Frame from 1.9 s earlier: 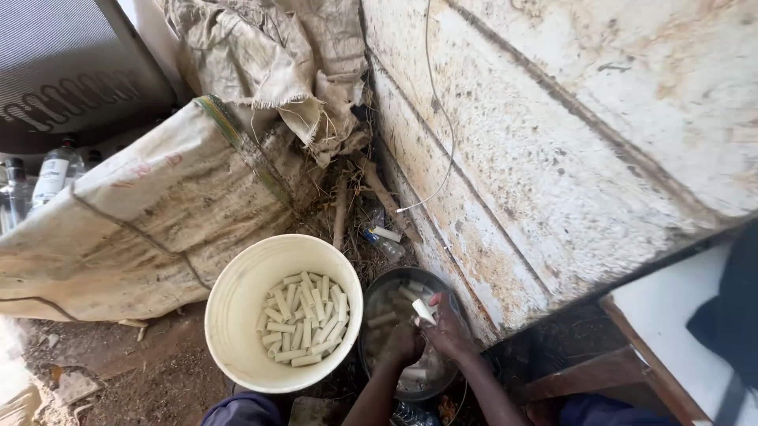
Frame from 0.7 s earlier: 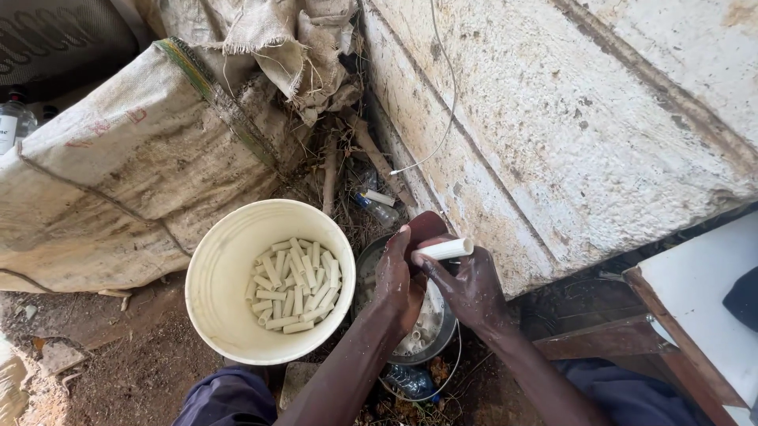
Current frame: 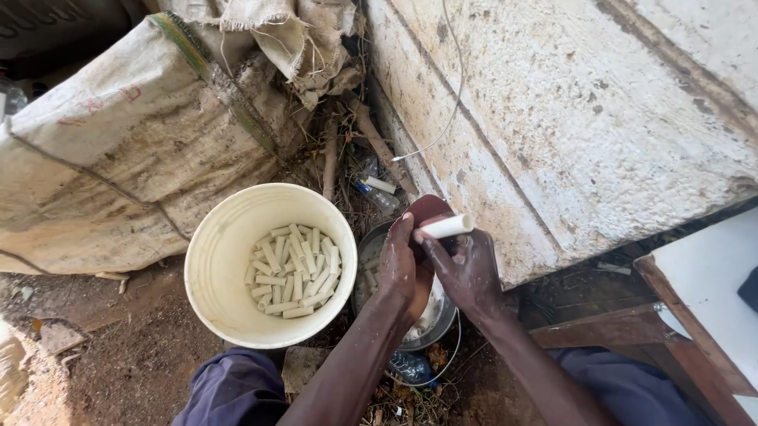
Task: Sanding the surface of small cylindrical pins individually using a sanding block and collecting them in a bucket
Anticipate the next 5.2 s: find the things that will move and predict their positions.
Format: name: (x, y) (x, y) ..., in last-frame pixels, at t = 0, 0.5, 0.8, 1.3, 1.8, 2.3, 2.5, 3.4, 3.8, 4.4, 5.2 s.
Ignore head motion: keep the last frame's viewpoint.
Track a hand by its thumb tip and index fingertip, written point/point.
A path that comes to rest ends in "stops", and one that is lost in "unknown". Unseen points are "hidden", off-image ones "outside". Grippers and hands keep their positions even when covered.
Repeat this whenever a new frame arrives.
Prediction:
white cylindrical pin: (445, 227) (445, 221) (452, 203) (486, 209) (469, 210) (453, 209) (451, 205) (445, 221) (436, 242) (422, 253) (440, 239)
dark red sanding block: (425, 221) (423, 214) (416, 222) (405, 229) (403, 226) (410, 224) (412, 221) (398, 219) (407, 217) (399, 220) (402, 224)
left hand: (413, 221)/(420, 223) (412, 218)/(422, 221) (400, 222)/(407, 223) (382, 248)/(397, 225) (378, 249)/(392, 217) (407, 235)/(411, 232) (407, 227)/(412, 223) (387, 216)/(406, 208) (387, 221)/(402, 205) (375, 230)/(392, 211) (394, 222)/(410, 214)
right hand: (429, 224)/(433, 225) (429, 224)/(435, 224) (424, 222)/(428, 228) (463, 209)/(459, 209) (466, 207)/(451, 212) (435, 223)/(435, 220) (438, 218)/(439, 219) (431, 227)/(438, 219) (428, 229)/(438, 227) (423, 248)/(431, 241) (444, 224)/(430, 256)

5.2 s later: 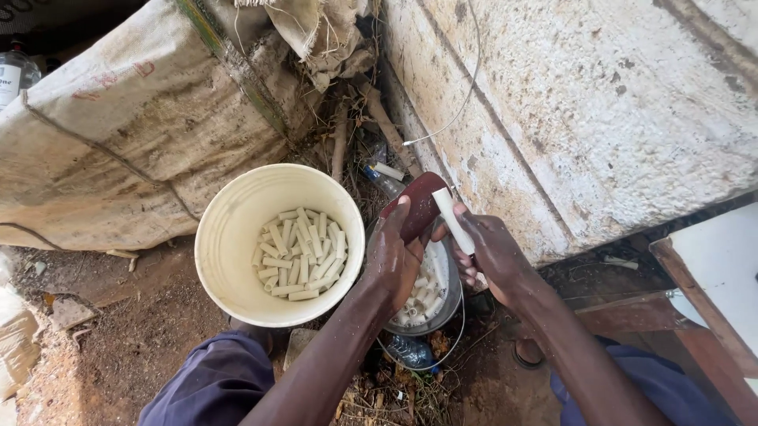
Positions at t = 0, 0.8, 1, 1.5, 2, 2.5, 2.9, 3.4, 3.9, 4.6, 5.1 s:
white cylindrical pin: (454, 221) (461, 207) (455, 220) (445, 226) (443, 232) (476, 212) (477, 213) (465, 219) (456, 224) (488, 213) (478, 202)
dark red sanding block: (417, 205) (420, 202) (420, 200) (423, 200) (426, 200) (433, 197) (435, 208) (432, 199) (434, 205) (418, 209) (428, 216)
left hand: (409, 202)/(424, 195) (409, 202)/(414, 201) (410, 202)/(415, 201) (417, 199)/(419, 197) (406, 203)/(409, 207) (413, 205)/(419, 197) (424, 196)/(439, 179) (441, 217)/(448, 186) (441, 243)/(462, 187) (409, 206)/(417, 196) (413, 193)/(432, 196)
right hand: (459, 207)/(443, 238) (450, 218)/(448, 230) (467, 208)/(449, 229) (457, 211)/(450, 218) (447, 220)/(449, 229) (488, 193)/(459, 220) (487, 191)/(459, 220) (459, 212)/(455, 218) (457, 230)/(456, 223) (499, 193)/(467, 221) (472, 212)/(473, 203)

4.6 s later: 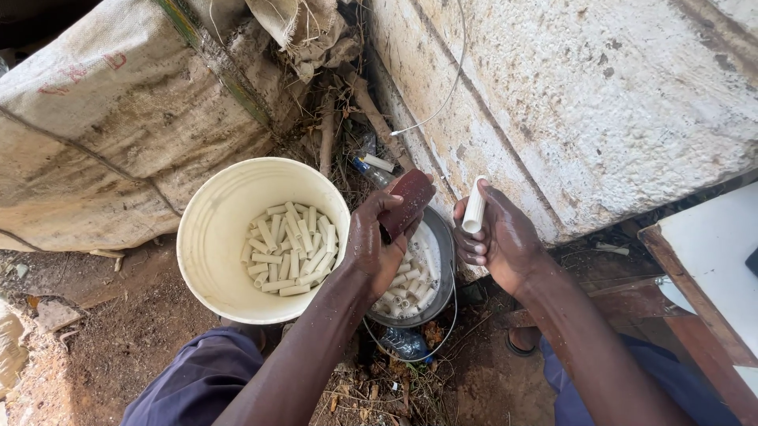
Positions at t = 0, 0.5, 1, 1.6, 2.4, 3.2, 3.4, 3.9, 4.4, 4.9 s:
white cylindrical pin: (476, 205) (466, 194) (451, 198) (475, 180) (444, 203) (435, 209) (440, 204) (431, 213) (454, 196) (453, 209)
dark red sanding block: (404, 202) (414, 210) (421, 208) (423, 215) (397, 195) (390, 191) (395, 191) (393, 195) (401, 192) (408, 192)
left hand: (395, 200)/(403, 189) (397, 186)/(418, 189) (412, 189)/(425, 200) (396, 202)/(414, 203) (372, 220)/(387, 177) (364, 177)/(382, 177) (365, 173)/(383, 174) (369, 177)/(387, 177) (375, 177)/(394, 174) (378, 176)/(399, 174)
right hand: (486, 184)/(454, 214) (460, 205)/(460, 196) (445, 205)/(447, 195) (462, 189)/(464, 181) (428, 216)/(430, 208) (426, 216)/(425, 219) (435, 204)/(430, 214) (431, 213)/(424, 217) (462, 193)/(453, 204) (453, 205)/(448, 203)

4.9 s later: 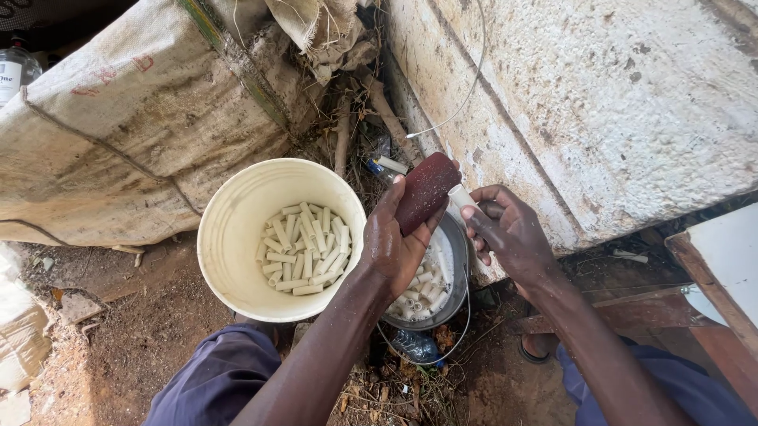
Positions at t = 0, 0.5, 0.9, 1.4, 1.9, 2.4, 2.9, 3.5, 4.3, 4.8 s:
white cylindrical pin: (470, 211) (456, 220) (458, 212) (482, 214) (471, 215) (484, 208) (475, 219) (484, 213) (500, 207) (475, 209)
dark red sanding block: (425, 193) (434, 202) (428, 200) (422, 205) (436, 200) (433, 199) (434, 199) (436, 201) (434, 205) (415, 206)
left hand: (396, 177)/(416, 175) (418, 201)/(431, 199) (406, 200)/(419, 205) (393, 203)/(414, 185) (415, 189)/(436, 185) (410, 186)/(433, 185) (414, 183)/(434, 178) (412, 189)/(430, 190) (407, 204)/(429, 196) (392, 195)/(407, 194)
right hand: (471, 207)/(465, 205) (458, 218)/(456, 214) (458, 216)/(457, 213) (492, 202)/(470, 202) (460, 222)/(462, 215) (473, 215)/(477, 210) (477, 207)/(456, 210) (485, 204)/(479, 220) (509, 189)/(484, 209) (484, 200)/(462, 200)

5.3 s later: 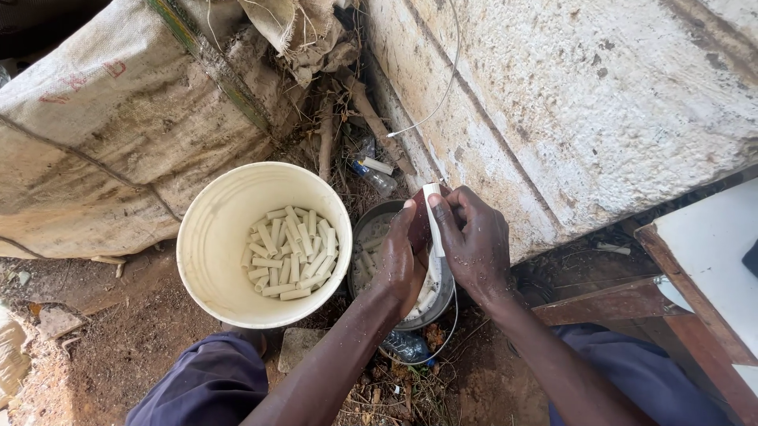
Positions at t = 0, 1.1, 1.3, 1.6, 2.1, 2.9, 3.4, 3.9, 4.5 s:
white cylindrical pin: (436, 220) (454, 216) (457, 216) (467, 214) (476, 207) (461, 219) (468, 217) (475, 216) (462, 217)
dark red sanding block: (419, 220) (434, 207) (435, 221) (444, 224) (442, 222) (448, 213) (440, 210) (454, 227) (415, 219)
left hand: (406, 206)/(421, 197) (428, 222)/(440, 214) (435, 227)/(448, 221) (430, 230)/(441, 219) (418, 231)/(430, 212) (441, 222)/(449, 200) (439, 218)/(454, 210) (438, 221)/(446, 218) (406, 203)/(417, 196)
right hand: (427, 200)/(437, 220) (455, 198)/(457, 199) (453, 202)/(452, 206) (478, 190)/(475, 185) (481, 188)/(473, 174) (470, 192)/(468, 179) (459, 203)/(456, 200) (485, 192)/(477, 189) (471, 199)/(455, 187)

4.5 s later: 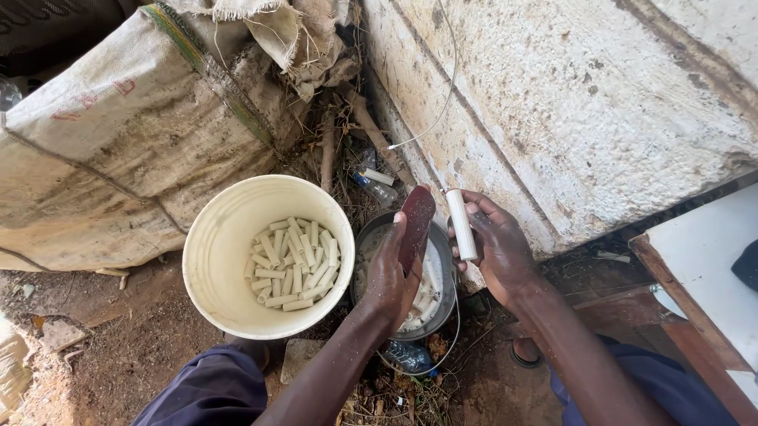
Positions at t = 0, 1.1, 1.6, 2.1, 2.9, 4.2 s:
dark red sanding block: (415, 227) (437, 219) (445, 234) (410, 230) (447, 240) (423, 216)
left hand: (406, 212)/(417, 205) (431, 231)/(446, 228) (419, 230)/(437, 224) (391, 226)/(410, 213) (445, 228)/(452, 227) (441, 222)/(430, 191)
right hand: (469, 207)/(453, 195) (463, 195)/(463, 197) (488, 195)/(484, 195) (476, 199)/(459, 193) (455, 202)/(454, 202) (461, 186)/(454, 178)

